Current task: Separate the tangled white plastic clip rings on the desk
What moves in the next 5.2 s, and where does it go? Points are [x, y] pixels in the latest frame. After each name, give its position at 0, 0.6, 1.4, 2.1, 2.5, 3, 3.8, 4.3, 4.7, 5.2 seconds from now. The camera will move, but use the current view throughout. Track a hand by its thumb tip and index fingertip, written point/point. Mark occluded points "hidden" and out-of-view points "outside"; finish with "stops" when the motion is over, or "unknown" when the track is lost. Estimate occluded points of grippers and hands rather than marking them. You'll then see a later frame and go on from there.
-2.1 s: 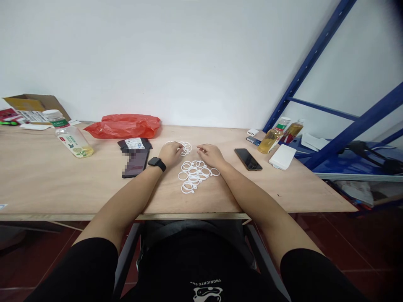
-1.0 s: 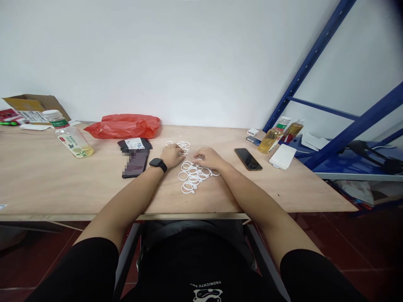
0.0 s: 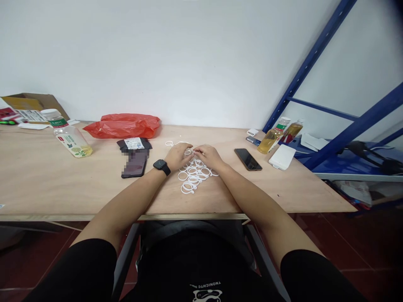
white plastic clip ring: hidden hidden hidden hidden hidden [179, 147] [182, 151] [192, 153] stops
left hand: [193, 155]/[193, 149] [184, 148]/[186, 147] [187, 151]/[186, 151] [191, 152]/[191, 153] [192, 153]/[192, 154] [175, 151]/[175, 148] [182, 144]/[181, 148] [194, 152]/[192, 155] stops

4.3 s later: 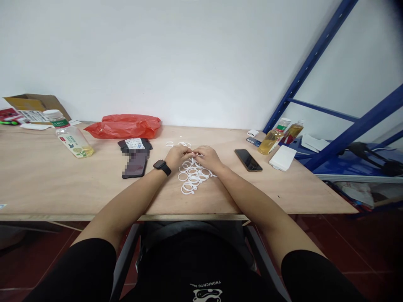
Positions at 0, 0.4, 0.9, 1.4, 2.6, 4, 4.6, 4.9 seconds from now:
white plastic clip ring: [169, 144] [169, 144] [169, 144] [169, 144] [169, 144] hidden [179, 148] [190, 152]
left hand: [195, 152]/[192, 155] [194, 153]/[193, 155] [194, 152]/[192, 154] [192, 153]/[192, 154] [192, 155]/[193, 154] [178, 149]/[175, 144] [179, 151]/[181, 148] [190, 154]/[191, 149]

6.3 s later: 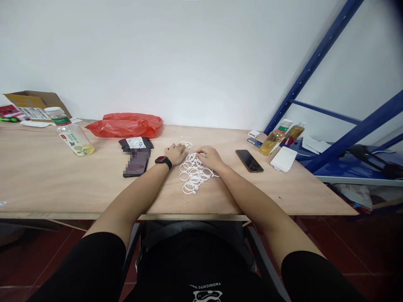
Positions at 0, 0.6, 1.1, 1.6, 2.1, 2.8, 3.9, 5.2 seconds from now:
white plastic clip ring: [187, 145] [182, 148] [181, 147] [183, 147] [184, 151] [182, 150] [181, 151] [193, 151]
left hand: [188, 151]/[186, 146] [186, 152]/[181, 153] [185, 152]/[179, 153] [185, 152]/[183, 151] [187, 152]/[182, 152] [186, 153]/[181, 153] [178, 152]/[180, 152] [193, 152]/[193, 151]

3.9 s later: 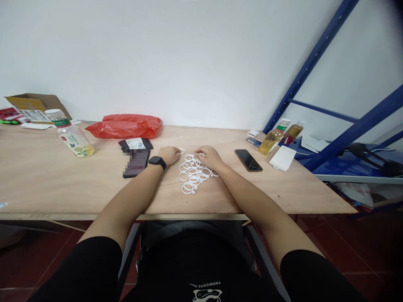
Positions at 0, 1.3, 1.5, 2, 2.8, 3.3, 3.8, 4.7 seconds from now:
white plastic clip ring: [181, 151] [193, 151] [193, 151] [193, 152] [194, 152] [194, 152] [194, 153] hidden
left hand: [178, 153]/[180, 152] [192, 152]/[193, 152] [193, 152]/[192, 152] [190, 148]/[192, 147] [193, 152]/[196, 147] [194, 152]/[195, 149] [194, 154]/[194, 151] [196, 165]/[195, 154]

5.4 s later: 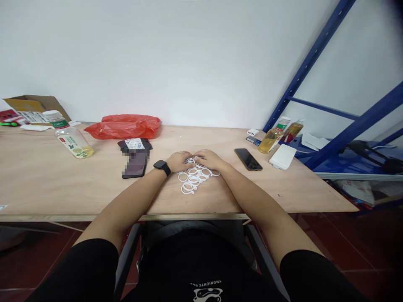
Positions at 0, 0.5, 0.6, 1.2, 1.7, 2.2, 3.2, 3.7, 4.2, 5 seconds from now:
white plastic clip ring: hidden hidden hidden hidden hidden [191, 160] [184, 156] [182, 155] [180, 152] [177, 149]
white plastic clip ring: hidden hidden hidden hidden hidden [199, 160] [207, 148] [208, 149] [211, 150] [213, 149]
left hand: [196, 165]/[194, 157] [195, 158]/[194, 158] [194, 156]/[194, 159] [190, 153]/[190, 154] [184, 161]/[187, 161] [186, 160]/[188, 161] [184, 154]/[186, 153] [181, 152]/[183, 152] [175, 148]/[179, 149] [177, 144]/[180, 145]
right hand: [194, 158]/[192, 157] [199, 152]/[198, 156] [200, 151]/[200, 155] [200, 154]/[199, 153] [201, 152]/[199, 151] [202, 157]/[197, 158] [210, 147]/[204, 143] [212, 147]/[205, 145] [214, 145]/[208, 147] [217, 145]/[210, 146]

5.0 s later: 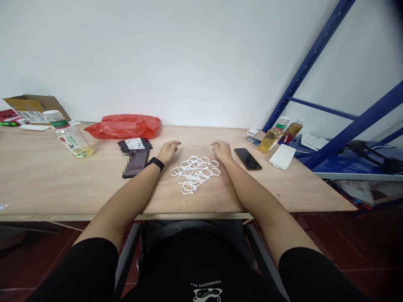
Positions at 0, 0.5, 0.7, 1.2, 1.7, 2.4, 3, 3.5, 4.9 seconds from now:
left hand: [177, 144]/[180, 145] [174, 146]/[178, 146] [174, 145]/[179, 146] [175, 147]/[179, 148] [176, 148]/[180, 149] [177, 149]/[181, 149] [175, 148]/[180, 149] [182, 153]/[186, 151] [177, 146]/[182, 143]
right hand: [217, 145]/[210, 146] [214, 141]/[212, 139] [214, 144]/[213, 141] [213, 146]/[211, 144] [213, 147]/[211, 146] [214, 147]/[210, 148] [215, 148]/[211, 148] [205, 149]/[203, 148] [210, 146]/[208, 144]

